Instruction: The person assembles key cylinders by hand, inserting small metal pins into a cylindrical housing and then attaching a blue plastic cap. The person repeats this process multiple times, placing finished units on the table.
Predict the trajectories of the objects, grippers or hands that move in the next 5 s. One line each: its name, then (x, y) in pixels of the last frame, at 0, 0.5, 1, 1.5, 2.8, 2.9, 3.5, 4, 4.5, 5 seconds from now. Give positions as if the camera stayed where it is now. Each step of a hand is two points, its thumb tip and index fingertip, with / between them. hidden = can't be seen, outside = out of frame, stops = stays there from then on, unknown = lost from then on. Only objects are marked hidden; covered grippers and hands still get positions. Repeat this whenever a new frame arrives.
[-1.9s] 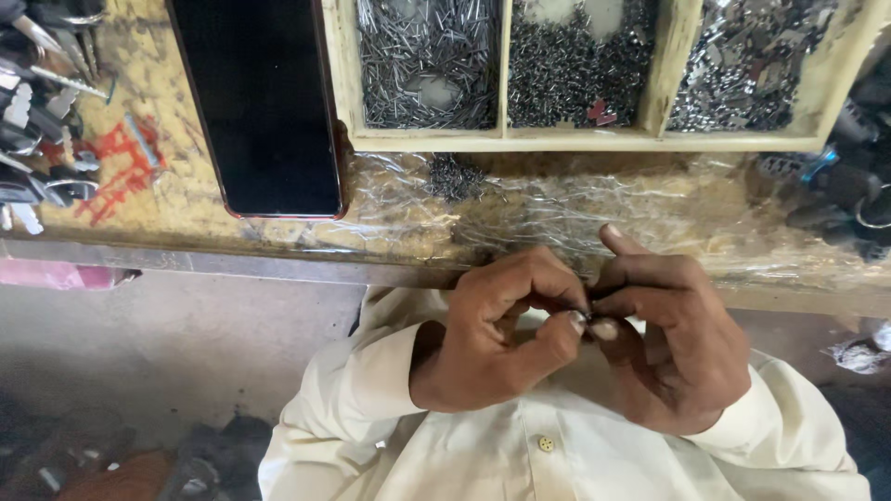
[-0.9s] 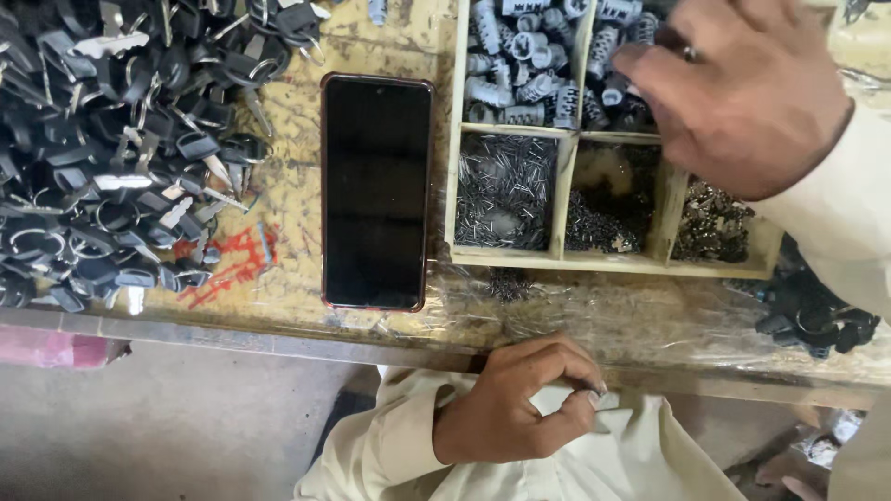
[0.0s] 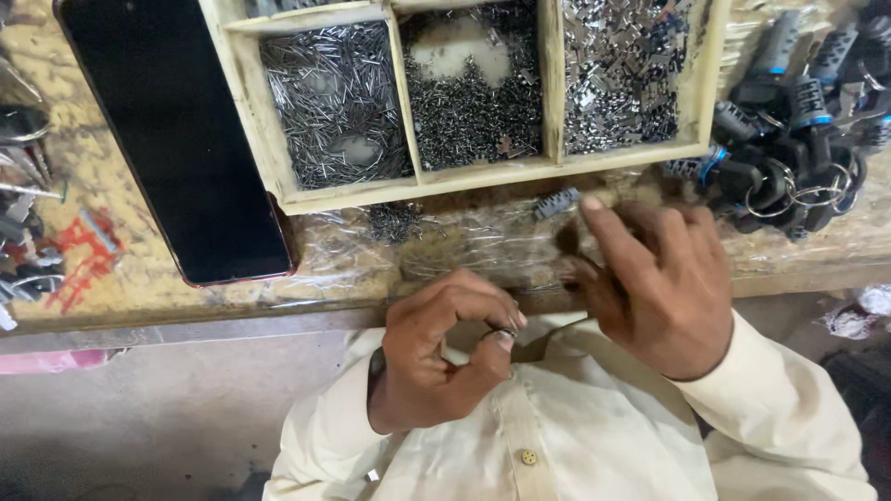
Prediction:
small metal shutter and pin piece: (507, 333) (513, 322) (532, 365) (540, 363) hidden hidden hidden hidden hidden hidden
grey lock cylinder housing: (555, 203) (596, 244) (593, 350) (582, 367) (550, 374) (549, 370) (543, 347) (538, 327) (513, 311) (543, 355)
blue cylinder cap: hidden hidden hidden hidden hidden hidden hidden hidden (573, 309) (527, 333)
left hand: (502, 335)/(503, 320) (512, 330)/(513, 315) (521, 370)/(527, 360) (528, 382)/(528, 375) (526, 372)/(526, 359) (534, 351)/(537, 344) (541, 331)/(539, 322) (537, 329)/(539, 318) (523, 328)/(513, 320) (507, 339)/(507, 311)
right hand: (588, 258)/(593, 199) (605, 251)/(607, 201) (578, 362)/(586, 304) (587, 365)/(604, 331) (687, 39)/outside outside outside outside (591, 315)/(595, 281) (544, 336)/(546, 309)

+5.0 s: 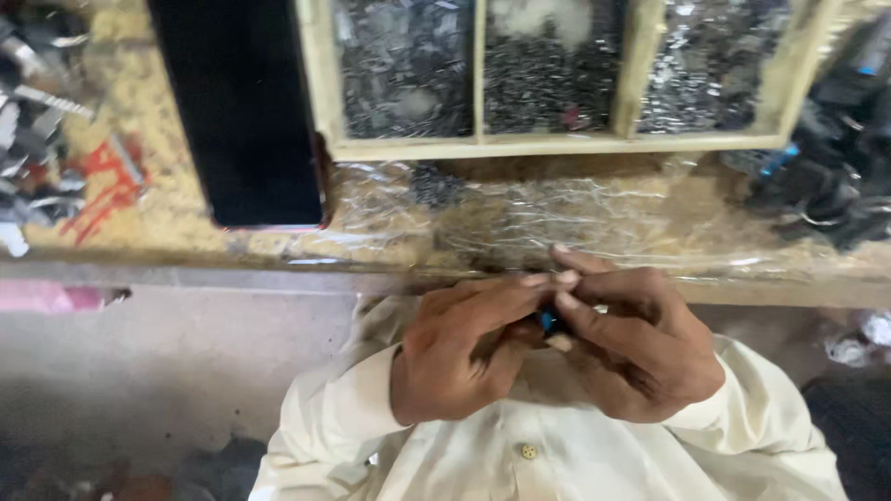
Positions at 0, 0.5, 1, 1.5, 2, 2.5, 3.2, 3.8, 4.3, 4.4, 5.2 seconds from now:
grey lock cylinder housing: (561, 344) (577, 386) (566, 339) (566, 326) (560, 313) (561, 311) (589, 288) hidden hidden hidden hidden
blue cylinder cap: (548, 320) (603, 393) (580, 344) (581, 329) (570, 315) (574, 312) (607, 289) hidden hidden hidden hidden
ring of black keys with cylinders: hidden hidden (765, 235) (711, 281) (707, 215) (685, 259) (712, 283) (656, 290) hidden hidden hidden
left hand: (525, 325)/(533, 295) (595, 399)/(611, 383) (569, 353)/(586, 324) (571, 342)/(593, 309) (566, 324)/(579, 291) (568, 324)/(585, 291) (598, 302)/(610, 264) (586, 323)/(630, 288) (572, 322)/(562, 251) (566, 319)/(557, 255) (594, 406)/(587, 381)
right hand: (564, 326)/(571, 298) (630, 381)/(631, 385) (763, 248)/(830, 212) (743, 296)/(781, 291) (674, 240)/(715, 191) (694, 263)/(726, 231) (721, 310)/(759, 274) (656, 335)/(661, 311) (824, 219)/(859, 182) (760, 179)/(761, 139) (598, 387)/(620, 371)

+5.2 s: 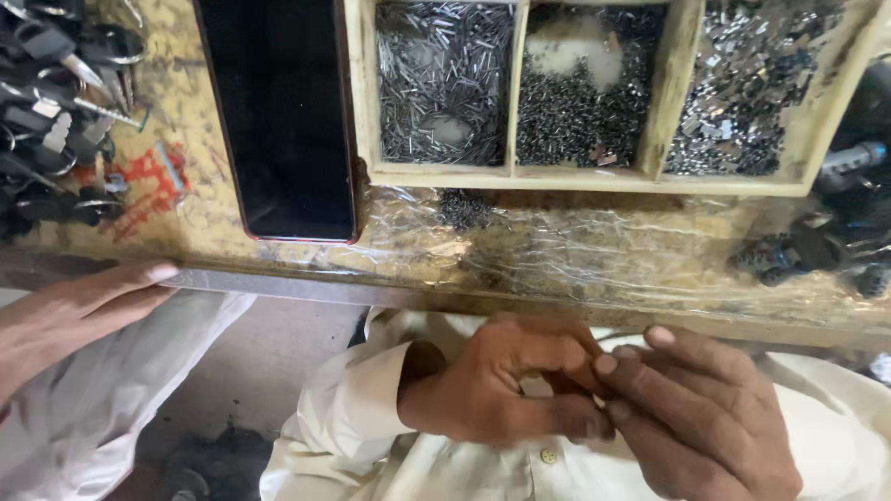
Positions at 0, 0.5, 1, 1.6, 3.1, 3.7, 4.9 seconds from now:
small metal shutter and pin piece: hidden (554, 384) (542, 398) (544, 374) (555, 345) (586, 354) (568, 305)
left hand: (602, 431)/(596, 405) (559, 397)/(541, 380) (534, 398)/(537, 394) (533, 364)/(539, 367) (543, 350)/(540, 339) (570, 356)/(567, 351) (557, 319)/(560, 302)
right hand: (606, 411)/(630, 397) (575, 321)/(570, 249) (681, 285)/(698, 283) (642, 291)/(662, 262) (610, 345)/(618, 334) (614, 352)/(620, 346) (490, 137)/(468, 105)

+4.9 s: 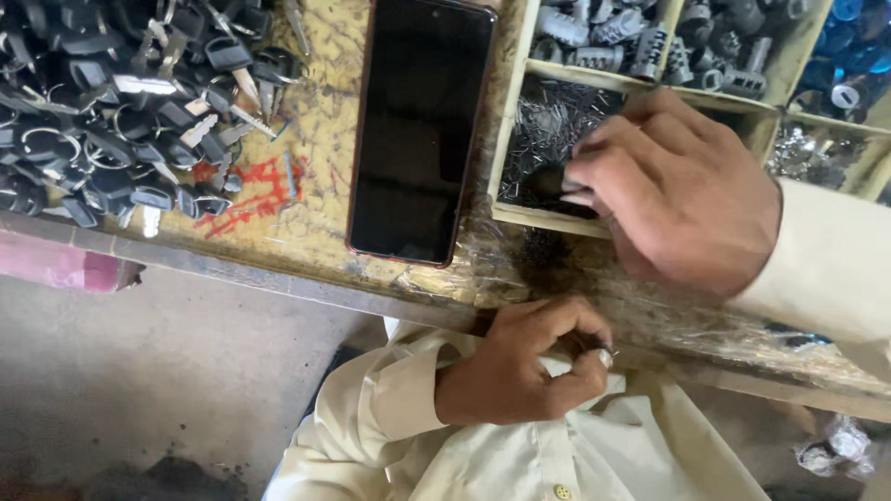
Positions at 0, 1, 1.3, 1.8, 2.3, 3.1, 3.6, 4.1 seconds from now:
small metal shutter and pin piece: (608, 352) (621, 385) (620, 393) (617, 389) (620, 388) (619, 364) (616, 354) (613, 351)
left hand: (597, 364)/(600, 348) (611, 388)/(612, 382) (610, 398)/(603, 393) (606, 396)/(610, 384) (606, 389)/(606, 388) (616, 368)/(614, 362) (612, 366)/(611, 350) (611, 360)/(610, 347)
right hand: (577, 199)/(575, 172) (586, 390)/(649, 391) (600, 396)/(647, 386) (617, 396)/(639, 385) (624, 387)/(647, 379) (683, 384)/(689, 359) (764, 67)/(759, 39) (736, 46)/(746, 10)

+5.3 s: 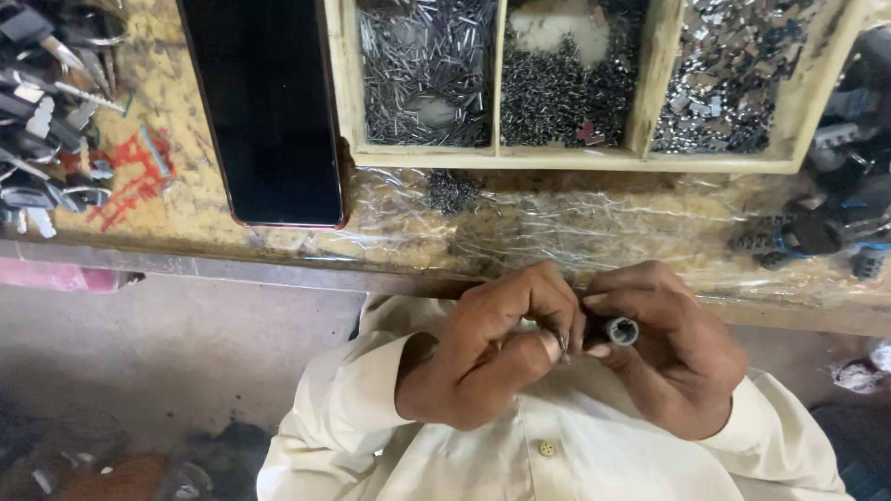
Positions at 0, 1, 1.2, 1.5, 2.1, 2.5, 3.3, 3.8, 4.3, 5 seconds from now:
small metal shutter and pin piece: (562, 347) (565, 372) hidden hidden hidden hidden hidden hidden hidden hidden
grey lock cylinder housing: (621, 331) (590, 376) (585, 372) hidden hidden hidden hidden (586, 375) (567, 354) (563, 325)
blue cylinder cap: hidden hidden hidden hidden hidden hidden (581, 319) (606, 388) (583, 357) (581, 328)
ring of black keys with cylinders: hidden hidden hidden hidden hidden hidden hidden hidden (821, 229) outside
left hand: (540, 341)/(549, 342) (554, 386)/(544, 372) (541, 379)/(530, 370) (598, 368)/(594, 318) (579, 344)/(591, 333) (567, 340)/(574, 327) (541, 316)/(555, 300) (589, 398)/(602, 357) (580, 380)/(591, 345) (576, 350)/(587, 313)
right hand: (602, 338)/(613, 299) (591, 376)/(601, 343) (601, 386)/(584, 334) (615, 341)/(624, 316) outside (825, 19)/outside (578, 332)/(605, 305) (609, 383)/(620, 382) (782, 289)/(815, 245) (887, 257)/outside

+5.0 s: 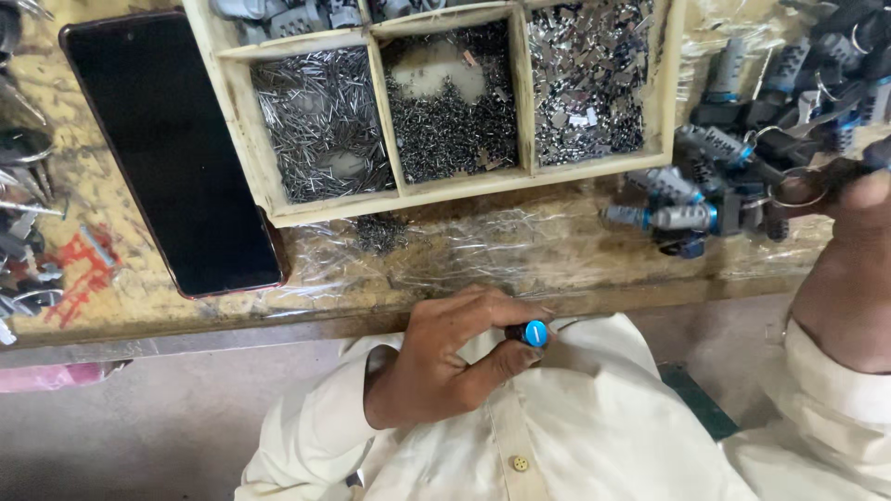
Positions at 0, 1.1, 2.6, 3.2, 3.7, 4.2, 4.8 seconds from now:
grey lock cylinder housing: (519, 333) (519, 333) (609, 334) hidden hidden hidden hidden
blue cylinder cap: (536, 333) (536, 335) (628, 333) hidden hidden hidden hidden
ring of black keys with cylinders: (821, 181) (784, 265) (655, 322) outside outside hidden hidden
left hand: (534, 354)/(539, 317) (540, 355)/(546, 320) (580, 373)/(544, 291) (528, 335)/(511, 287) (531, 341)/(521, 298) (531, 377)/(546, 348) (502, 372)/(506, 367)
right hand: (812, 211)/(827, 186) (805, 262)/(798, 239) (670, 335)/(674, 281) (701, 81)/(703, 39) (650, 135)/(618, 112) (575, 356)/(591, 366) (589, 259)/(566, 220)

